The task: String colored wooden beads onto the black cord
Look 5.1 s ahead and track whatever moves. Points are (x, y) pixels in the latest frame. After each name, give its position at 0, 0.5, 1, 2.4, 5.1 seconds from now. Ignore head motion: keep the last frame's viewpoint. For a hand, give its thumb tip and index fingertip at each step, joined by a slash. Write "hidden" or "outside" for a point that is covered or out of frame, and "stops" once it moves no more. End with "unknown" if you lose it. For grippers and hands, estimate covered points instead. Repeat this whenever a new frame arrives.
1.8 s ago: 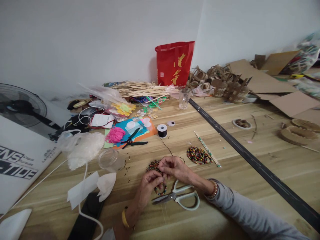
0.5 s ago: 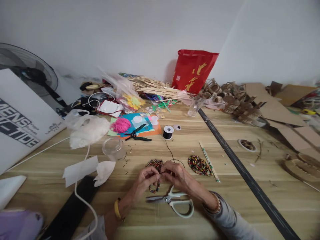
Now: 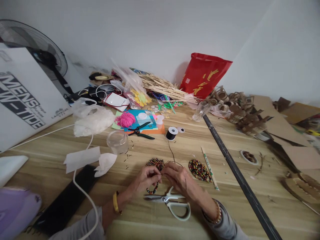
left hand: (163, 177)/(160, 180) (163, 180)/(161, 184) (163, 178)/(161, 184) (163, 176)/(158, 178) (162, 187)/(157, 183)
right hand: (166, 175)/(162, 180) (164, 175)/(162, 181) (165, 172)/(163, 173) (163, 175)/(164, 179) (161, 204)/(158, 191)

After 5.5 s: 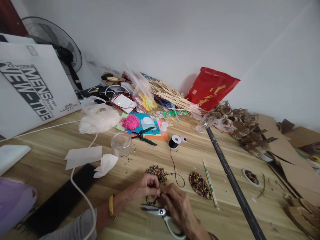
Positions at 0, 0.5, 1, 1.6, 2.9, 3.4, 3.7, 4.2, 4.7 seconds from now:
loop of colored wooden beads on black cord: (153, 197) (152, 198) (158, 195) (165, 196) (168, 190) (166, 190) (164, 190) (163, 193) (159, 197)
left hand: (162, 195)/(157, 192) (164, 196)/(156, 191) (161, 194)/(158, 193) (163, 189)/(165, 197) (166, 189)/(167, 194) (165, 189)/(167, 194) (165, 184)/(162, 187) (166, 185)/(162, 186) (162, 187)/(163, 191)
right hand: (164, 195)/(161, 199) (160, 203)/(160, 205) (167, 187)/(163, 191) (167, 192)/(160, 192) (170, 184)/(170, 187) (169, 184)/(168, 188) (169, 185)/(167, 189) (169, 189)/(165, 191) (166, 194)/(161, 193)

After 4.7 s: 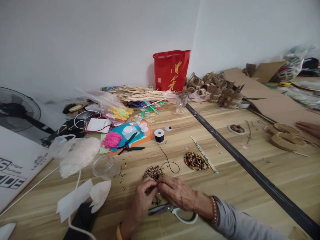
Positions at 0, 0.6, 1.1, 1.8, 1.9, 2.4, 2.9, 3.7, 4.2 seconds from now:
right hand: (162, 191)/(159, 192) (163, 190)/(159, 192) (162, 186)/(160, 190) (161, 185)/(161, 190) (160, 185)/(162, 191) (159, 187)/(164, 191) (161, 187)/(161, 187) stops

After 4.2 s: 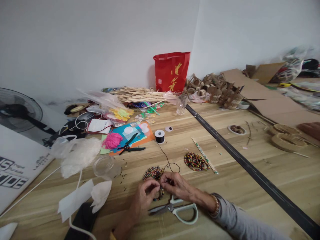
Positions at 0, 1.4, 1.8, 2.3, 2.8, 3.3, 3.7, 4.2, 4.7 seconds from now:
left hand: (159, 187)/(159, 191) (160, 190)/(161, 195) (160, 188)/(160, 194) (155, 186)/(156, 189) (157, 186)/(157, 190) (157, 184)/(157, 190) (158, 186)/(158, 189) (159, 187)/(160, 193) (157, 186)/(156, 196)
right hand: (162, 186)/(163, 188) (164, 192)/(165, 191) (166, 192)/(164, 192) (166, 186)/(165, 186) stops

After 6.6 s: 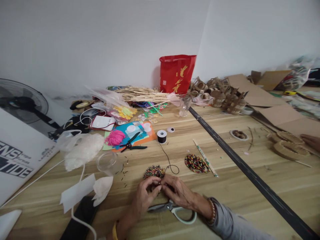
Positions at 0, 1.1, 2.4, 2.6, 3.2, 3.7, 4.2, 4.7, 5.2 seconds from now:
loop of colored wooden beads on black cord: (158, 186) (155, 189) (159, 187) (160, 188) (156, 191) (158, 195) stops
left hand: (159, 186)/(161, 183) (155, 189)/(159, 190) (158, 186)/(162, 185) (159, 187)/(161, 187) (159, 184)/(158, 185) (160, 185)/(160, 187) (162, 188)/(159, 186) (161, 188)/(158, 187) (161, 188)/(162, 189)
right hand: (162, 186)/(162, 192) (160, 190)/(165, 198) (163, 183)/(162, 187) (163, 182)/(162, 185) (163, 189)/(160, 182) (162, 189)/(160, 187) (163, 189)/(161, 189) stops

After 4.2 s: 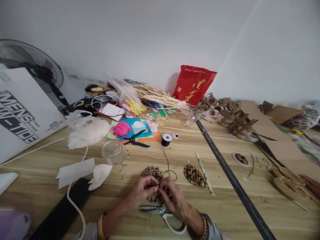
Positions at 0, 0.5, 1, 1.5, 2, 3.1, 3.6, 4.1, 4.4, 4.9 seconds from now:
left hand: (161, 190)/(158, 187) (160, 190)/(156, 188) (160, 189)/(159, 191) (162, 192)/(161, 194) (162, 191)/(160, 194) (162, 192)/(161, 197) (162, 192)/(160, 196) (162, 192)/(158, 190) stops

